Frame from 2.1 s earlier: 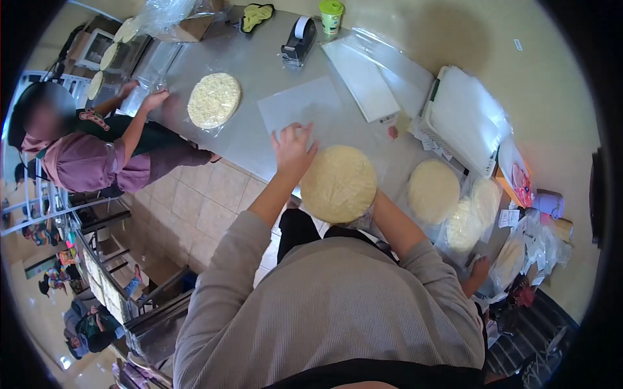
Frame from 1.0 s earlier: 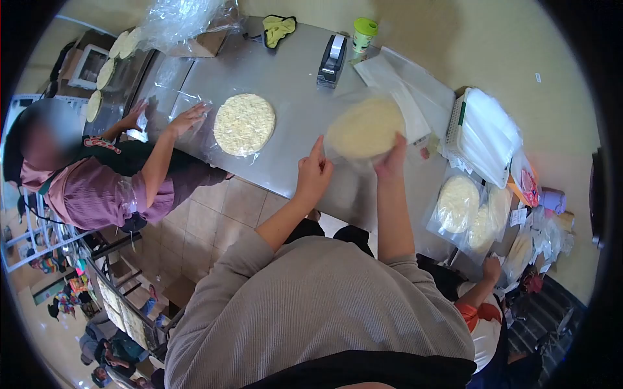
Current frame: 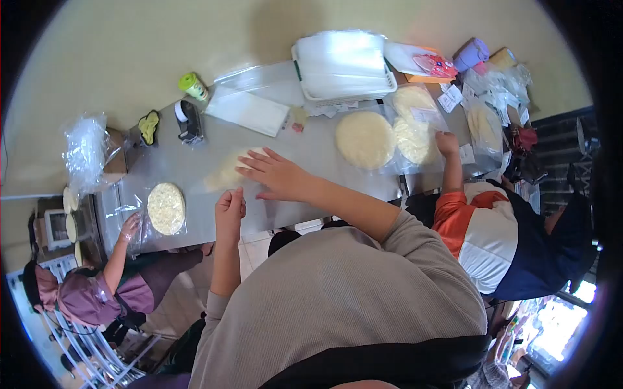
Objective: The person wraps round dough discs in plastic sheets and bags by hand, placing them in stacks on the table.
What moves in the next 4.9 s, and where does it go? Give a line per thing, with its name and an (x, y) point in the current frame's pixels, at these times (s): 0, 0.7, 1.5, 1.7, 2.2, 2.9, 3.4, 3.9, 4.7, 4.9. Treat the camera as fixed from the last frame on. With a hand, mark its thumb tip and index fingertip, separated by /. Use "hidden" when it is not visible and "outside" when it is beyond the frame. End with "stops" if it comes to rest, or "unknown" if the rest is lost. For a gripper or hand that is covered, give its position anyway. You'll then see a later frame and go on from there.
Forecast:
round dough disc: (237, 170) (374, 134) (375, 127) stops
clear plastic bag: (237, 172) (375, 139) (376, 130) stops
clear plastic bag: hidden hidden (332, 68) (297, 120) (226, 188) (179, 258) (170, 282) (172, 294) (214, 327) (206, 325)
left hand: (238, 188)/(242, 201) (253, 190)/(266, 202) (263, 208)/(273, 211) (295, 188)/(305, 185) (247, 213)/(269, 206) (184, 249)/(189, 256) (180, 284)/(184, 289) (178, 306)/(180, 309) (197, 332)/(193, 327) (202, 338)/(199, 334)
right hand: (259, 193)/(244, 172) (368, 139)/(365, 136) (344, 75)/(349, 75) (300, 111)/(314, 114) (233, 181)/(250, 185) (176, 246)/(183, 242) (170, 278)/(176, 273) (159, 276)/(164, 278) (170, 200)/(177, 209) (167, 201)/(174, 207)

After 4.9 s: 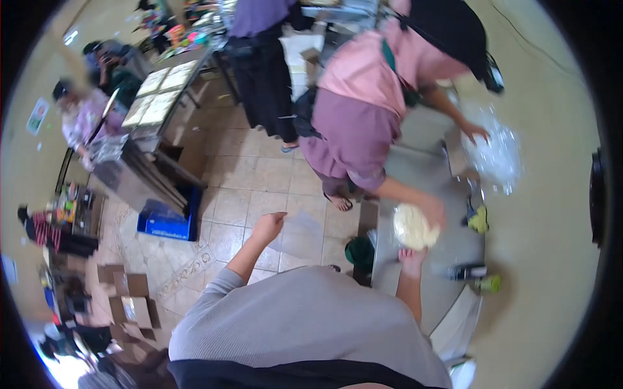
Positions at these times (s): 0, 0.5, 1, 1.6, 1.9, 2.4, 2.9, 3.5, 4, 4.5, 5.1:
round dough disc: (416, 226) (420, 228) (405, 331) (400, 363) outside hidden hidden hidden (416, 363) (403, 355) (403, 345)
clear plastic bag: (297, 234) (301, 239) (372, 245) (457, 308) (458, 329) (429, 348) (434, 337) (425, 326) (421, 350) (405, 349) (404, 341)
left hand: (281, 220)/(284, 214) (293, 216)/(298, 211) (382, 222)/(390, 221) (462, 284)/(467, 286) (460, 310)/(465, 309) (423, 353)/(428, 350) (410, 350)/(425, 345) (391, 335)/(407, 328) (391, 354)/(409, 342) (371, 363)/(390, 357) (372, 343)/(366, 345)
right hand: (428, 242)/(415, 237) (427, 241)/(426, 249) (409, 342)/(405, 348) (407, 369)/(410, 360) outside unknown

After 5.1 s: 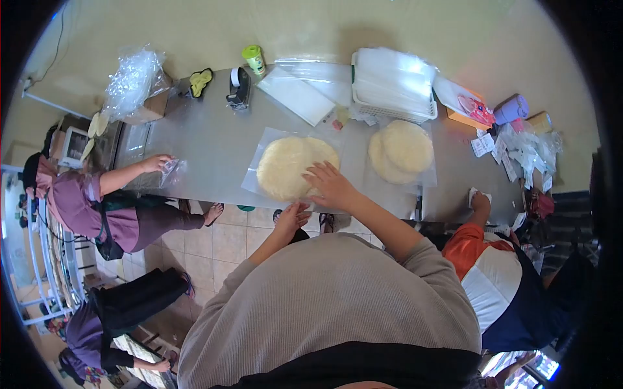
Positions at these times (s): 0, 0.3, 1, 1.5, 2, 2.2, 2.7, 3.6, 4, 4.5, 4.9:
round dough disc: (325, 158) (325, 158) (325, 158) (325, 158) (325, 158) (325, 158) (325, 158) (325, 158) (294, 167) (282, 165) hidden
round dough disc: (287, 168) (288, 168) (329, 174) (407, 149) (399, 153) (399, 153) (399, 153) (399, 153) (399, 153) hidden hidden
clear plastic bag: (282, 166) (284, 166) (327, 174) (404, 155) (400, 157) (400, 157) (400, 157) (400, 157) (400, 157) hidden hidden
clear plastic bag: hidden hidden hidden hidden (395, 78) (384, 75) (302, 99) (282, 176) (231, 149) (227, 180) (256, 165)
left hand: (296, 201)/(305, 204) (292, 199)/(300, 202) (286, 155)/(297, 175) (246, 177)/(263, 185) (245, 192)/(260, 197) (247, 197)/(260, 201) (286, 158)/(280, 150) (267, 182)/(263, 192) (242, 171)/(235, 174) (245, 191)/(244, 184) (279, 176)/(280, 166)
right hand: (312, 195)/(307, 179) (315, 210)/(299, 198) (332, 157)/(326, 150) (392, 167)/(389, 159) (410, 100)/(414, 99) (393, 81)/(397, 86) (302, 117)/(295, 113) (289, 172)/(302, 177) (330, 161)/(330, 164) (313, 155)/(309, 154) unknown

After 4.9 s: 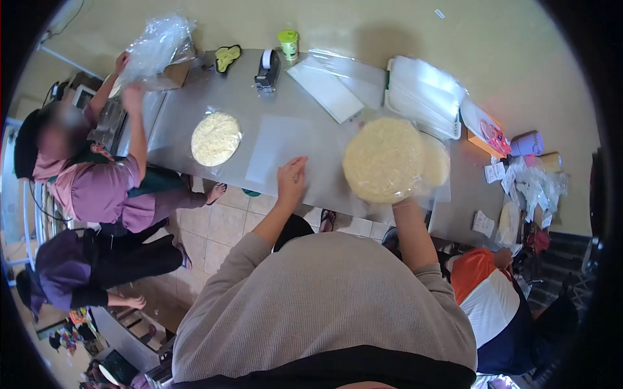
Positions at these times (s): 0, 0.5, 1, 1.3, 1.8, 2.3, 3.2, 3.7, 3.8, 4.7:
round dough disc: hidden hidden hidden hidden (327, 148) (324, 160) (344, 185) (429, 158) (424, 158) (415, 159)
clear plastic bag: (280, 153) (299, 137) (280, 136) (277, 150) (305, 141) (316, 159) (343, 185) (427, 162) (422, 162) (413, 165)
left hand: (302, 168)/(304, 158) (322, 157)/(323, 149) (282, 178)/(279, 165) (299, 190)/(294, 173) (295, 176)/(284, 158) (330, 199)/(326, 178) (328, 164)/(330, 183) (275, 156)/(283, 170) (265, 159)/(274, 171) (234, 185)/(245, 189)

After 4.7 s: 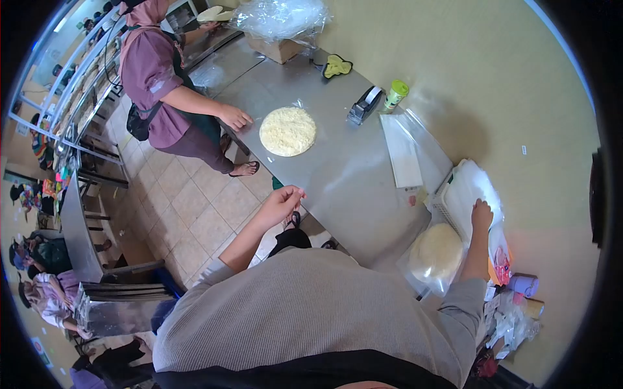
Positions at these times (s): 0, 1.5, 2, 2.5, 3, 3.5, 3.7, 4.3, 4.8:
round dough disc: (287, 131) (287, 131) (287, 131) (287, 131) (289, 121) (354, 121) (383, 168) (344, 226) (346, 199)
clear plastic bag: (472, 194) (254, 117) (262, 141) (219, 164) (191, 170) (252, 146) (297, 141) (344, 151) (342, 157)
left hand: (301, 190)/(305, 199) (268, 132)/(266, 138) (239, 140)/(236, 145) (206, 163)/(213, 158) (184, 176)/(187, 170) (239, 127)/(249, 121) (289, 123)/(298, 119) (363, 172)/(364, 171) (325, 156)/(333, 142)
right hand: (475, 206)/(478, 206) (270, 146)/(281, 147) (285, 143)/(280, 144) (299, 153)/(299, 159) (298, 120)/(296, 120) (389, 126)/(367, 102) (412, 176)/(400, 150) (377, 228)/(365, 211) (379, 205)/(371, 188)

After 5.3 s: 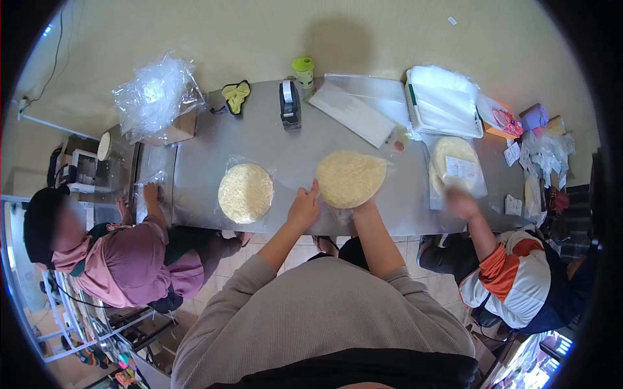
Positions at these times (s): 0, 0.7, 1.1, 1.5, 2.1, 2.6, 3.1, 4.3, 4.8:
round dough disc: (350, 179) (361, 172) (354, 188) (337, 182) (321, 175) (384, 212) (467, 177) (444, 171) (444, 171)
clear plastic bag: (316, 167) (334, 171) (341, 185) (331, 182) (322, 179) (393, 213) (474, 181) (445, 180) (445, 180)
clear plastic bag: hidden hidden hidden hidden hidden hidden hidden (442, 95) (294, 169)
left hand: (315, 200)/(314, 181) (328, 198)/(315, 173) (329, 209)/(315, 182) (332, 220)/(317, 189) (321, 221)/(322, 229) (384, 189)/(379, 207) (436, 173)/(437, 190) (311, 205)/(329, 209) (283, 215)/(299, 210)
right hand: (378, 166)/(359, 154) (394, 172)/(380, 156) (381, 184)/(369, 171) (363, 187)/(352, 174) (363, 206)/(360, 203) (385, 194)/(379, 184) (462, 196)/(459, 190) (451, 104)/(455, 105) (281, 146)/(298, 157)

